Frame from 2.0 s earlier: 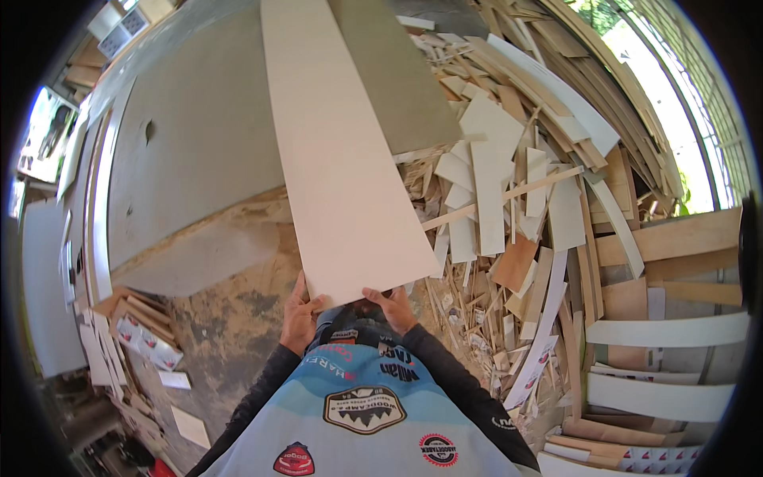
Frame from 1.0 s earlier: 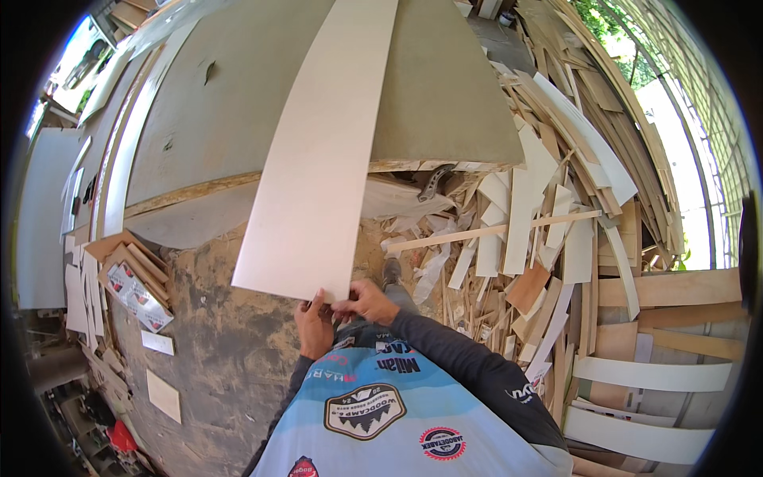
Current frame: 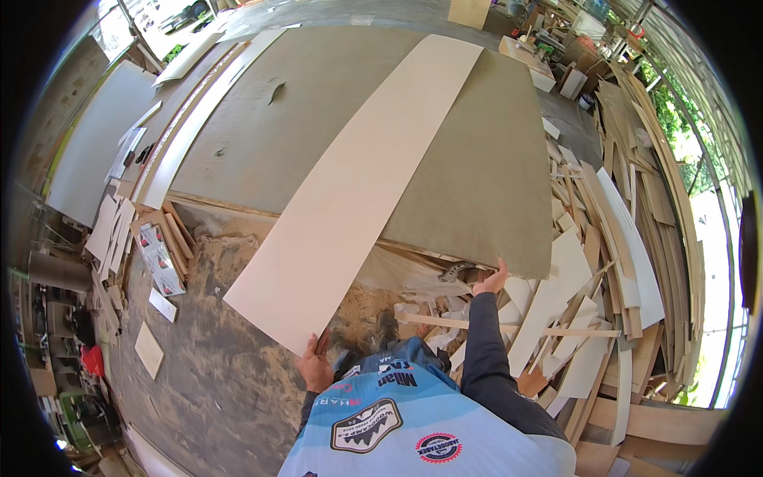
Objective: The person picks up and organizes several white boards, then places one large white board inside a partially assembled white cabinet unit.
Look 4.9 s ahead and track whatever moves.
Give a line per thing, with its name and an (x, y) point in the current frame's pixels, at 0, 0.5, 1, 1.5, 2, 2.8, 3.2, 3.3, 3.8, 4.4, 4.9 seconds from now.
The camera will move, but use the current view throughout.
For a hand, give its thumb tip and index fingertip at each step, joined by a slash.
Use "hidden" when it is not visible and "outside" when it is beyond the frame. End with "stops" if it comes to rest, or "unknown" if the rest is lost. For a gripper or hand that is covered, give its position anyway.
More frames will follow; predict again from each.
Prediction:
long beige laminate strip with dark backing: (364, 173) (356, 202) (303, 242) (284, 258) (280, 280) (235, 353) (233, 306) (249, 273) (476, 237) (532, 229) (439, 162)
left hand: (312, 336)/(310, 329) (267, 413)/(261, 403) (174, 460)/(174, 451) (210, 423)/(215, 416) (204, 444)/(201, 439) (128, 466)/(126, 453) (133, 363)/(121, 354) (150, 315)/(134, 308) (261, 218)/(271, 212) (238, 175)/(267, 156) (301, 182)/(306, 181)
right hand: (502, 262)/(500, 261) (419, 247)/(391, 254) (336, 273)/(334, 273) (289, 311)/(287, 312) (328, 294)/(313, 294) (427, 211)/(427, 210) (536, 208)/(541, 198) (592, 213)/(603, 203) (620, 212)/(624, 203) (659, 236)/(663, 233) (597, 237)/(600, 217)

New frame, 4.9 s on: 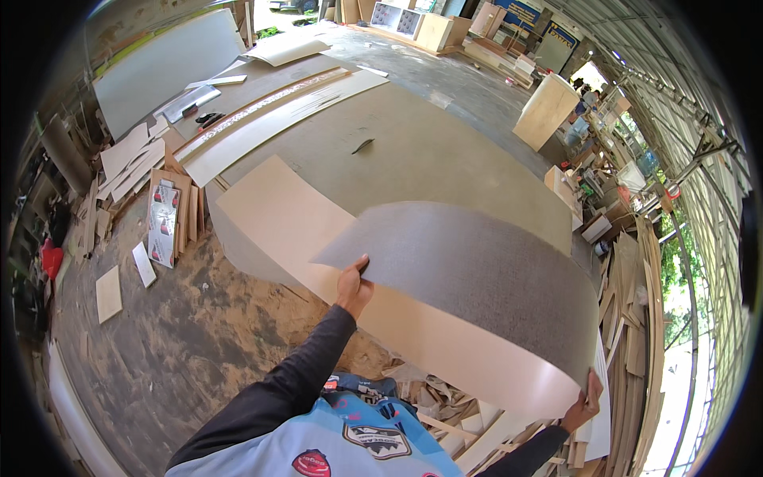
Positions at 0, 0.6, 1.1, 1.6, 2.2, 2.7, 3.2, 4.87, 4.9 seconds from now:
long beige laminate strip with dark backing: (495, 298) (443, 312) (420, 301) (386, 285) (341, 228) (338, 240) (319, 205) (344, 202) (345, 200)
left hand: (363, 254)/(366, 254) (366, 307)/(361, 317) (357, 317)/(343, 340) (242, 215)/(229, 210) (212, 159)/(211, 155) (238, 170)/(247, 143) (229, 180)/(262, 149) (233, 167)/(271, 141) (234, 167)/(272, 140)
right hand: (584, 386)/(591, 372) (417, 386)/(418, 379) (406, 340)/(408, 342) (433, 366)/(421, 372) (388, 313)/(378, 326) (368, 287)/(363, 306) (356, 273)/(356, 294) (371, 259)/(371, 272) (372, 257)/(371, 270)

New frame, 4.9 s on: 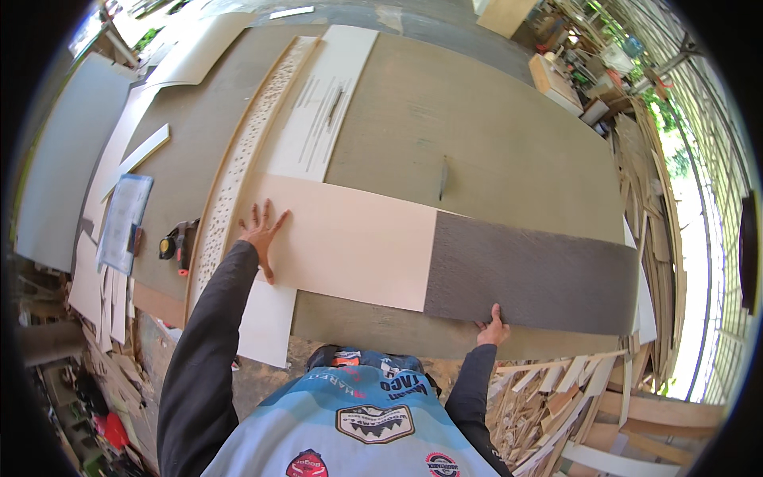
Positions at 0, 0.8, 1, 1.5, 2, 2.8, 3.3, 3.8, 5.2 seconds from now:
long beige laminate strip with dark backing: (455, 265) (460, 258) (455, 257) (459, 252) (456, 252) (454, 250) (457, 240) (459, 227) (463, 193)
right hand: (497, 304)/(496, 311) (506, 296)/(500, 305) (506, 296)/(499, 305) (503, 292)/(497, 304) (502, 292)/(495, 305) (501, 286)/(495, 299) (502, 280)/(498, 293) (503, 268)/(498, 283) (508, 237)/(506, 253)

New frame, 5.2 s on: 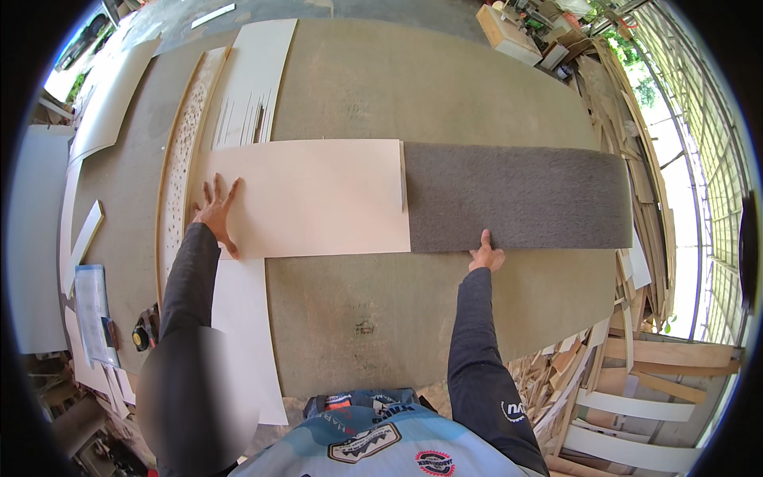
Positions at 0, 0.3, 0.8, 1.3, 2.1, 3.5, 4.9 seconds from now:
long beige laminate strip with dark backing: (429, 197) (430, 197) (436, 189) (430, 187) (512, 174) (544, 288) (514, 315)
beige rectangular laminate piece: hidden hidden hidden hidden (303, 171) (291, 154) (123, 237)
left hand: (231, 260)/(236, 178) (231, 258)/(236, 178) (232, 248)/(236, 168) (230, 246)/(234, 166) (228, 225)/(235, 149) (229, 194)/(233, 209) (278, 304)/(283, 296)
right hand: (487, 229)/(486, 244) (487, 232)/(489, 247) (494, 224)/(489, 237) (494, 226)/(496, 239) (495, 210)/(495, 222) (533, 326)/(531, 335) (487, 354)/(483, 349)

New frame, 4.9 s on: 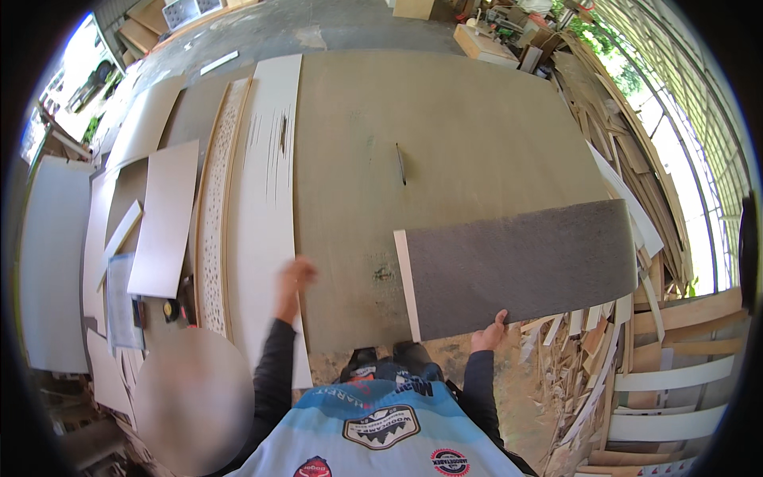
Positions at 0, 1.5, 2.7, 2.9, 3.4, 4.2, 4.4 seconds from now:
long beige laminate strip with dark backing: (525, 268) (487, 286) (450, 278) (451, 284) (445, 281) (431, 285) (426, 283)
left hand: (306, 264)/(311, 262) (225, 329)/(225, 327) (472, 327)/(475, 265) (472, 335)/(478, 275) (472, 308)/(489, 272) (367, 320)/(358, 274) (300, 340)/(291, 275)
right hand: (506, 310)/(503, 309) (654, 287)/(655, 280) (512, 322)/(515, 308) (504, 343)/(522, 332) (473, 321)/(488, 320) (482, 316)/(484, 319) (482, 317)/(491, 316)

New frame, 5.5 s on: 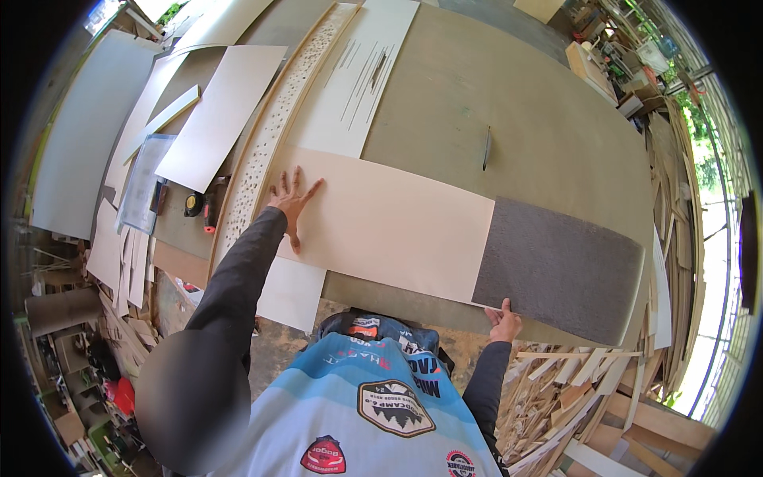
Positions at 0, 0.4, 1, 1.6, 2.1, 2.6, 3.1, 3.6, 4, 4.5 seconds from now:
long beige laminate strip with dark backing: (459, 244) (466, 238) (472, 224) (473, 213) (481, 192) (492, 163) (500, 147) (567, 155) (578, 198) (574, 276)
beige rectangular laminate piece: hidden hidden hidden hidden hidden hidden hidden (408, 111) (408, 105) (394, 99)
right hand: (507, 298)/(506, 308) (507, 291)/(508, 303) (504, 277)/(506, 283) (507, 264)/(507, 271) (511, 241)/(513, 248) (517, 215)/(522, 226) (522, 197)/(529, 207) (522, 180)/(528, 190) (534, 224)/(536, 225) (525, 299)/(530, 299)

